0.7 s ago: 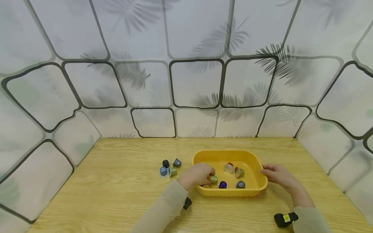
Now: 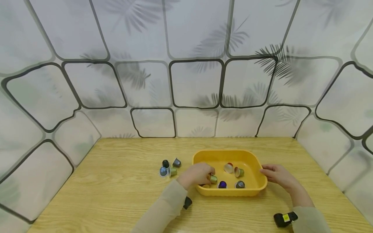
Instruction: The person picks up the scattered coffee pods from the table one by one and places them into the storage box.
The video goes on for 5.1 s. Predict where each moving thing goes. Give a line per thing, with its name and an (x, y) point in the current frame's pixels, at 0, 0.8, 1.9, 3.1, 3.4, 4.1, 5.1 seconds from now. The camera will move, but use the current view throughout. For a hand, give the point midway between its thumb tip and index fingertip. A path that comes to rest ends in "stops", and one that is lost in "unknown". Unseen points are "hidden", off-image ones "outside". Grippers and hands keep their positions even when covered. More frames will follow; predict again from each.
left hand: (213, 180) (213, 171) (204, 163) (180, 161) (180, 162) (177, 166) (176, 172)

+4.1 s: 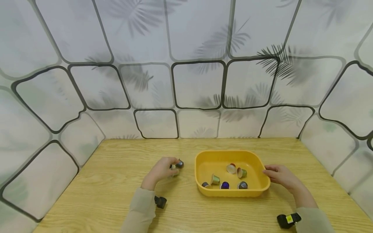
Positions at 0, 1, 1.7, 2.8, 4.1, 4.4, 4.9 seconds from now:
left hand: (180, 167) (178, 172) (178, 174) (179, 175) (179, 168) stops

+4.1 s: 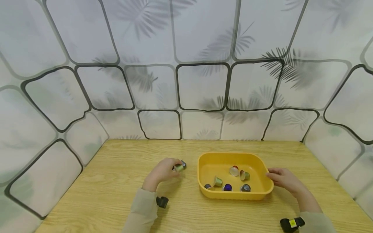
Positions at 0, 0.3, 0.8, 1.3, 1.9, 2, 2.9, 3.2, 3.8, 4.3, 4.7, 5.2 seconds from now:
light green coffee pod: (179, 168) (179, 167) (181, 167) (189, 166) (198, 165) (200, 165) (209, 168) (211, 169) (212, 171) (212, 173) stops
left hand: (182, 169) (181, 168) (183, 168) (190, 166) (200, 166) (202, 166) (211, 169) (213, 170) (212, 173) (212, 175) stops

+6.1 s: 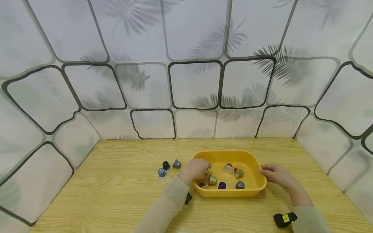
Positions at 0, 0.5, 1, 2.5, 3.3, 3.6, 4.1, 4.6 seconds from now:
light green coffee pod: (206, 173) (205, 166) stops
left hand: (208, 175) (209, 166) (205, 163) (174, 165) (168, 169) stops

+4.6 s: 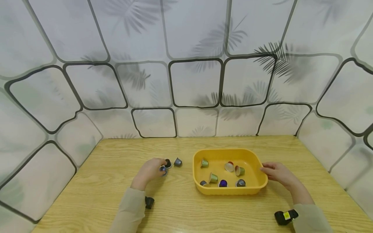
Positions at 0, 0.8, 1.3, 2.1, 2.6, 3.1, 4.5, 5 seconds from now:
light blue coffee pod: (164, 171) (163, 171) (163, 172) (167, 167) (177, 162) (189, 160) (201, 165) (203, 168)
left hand: (166, 168) (165, 171) (165, 173) (169, 167) (179, 162) (190, 160) (203, 167) (204, 170)

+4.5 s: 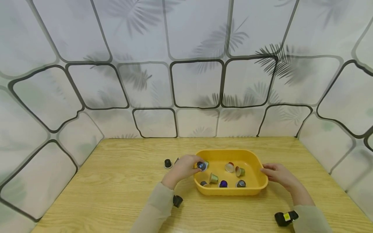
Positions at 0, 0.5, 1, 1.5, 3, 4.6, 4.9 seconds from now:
light blue coffee pod: (201, 166) (204, 168) (205, 171) (206, 173) stops

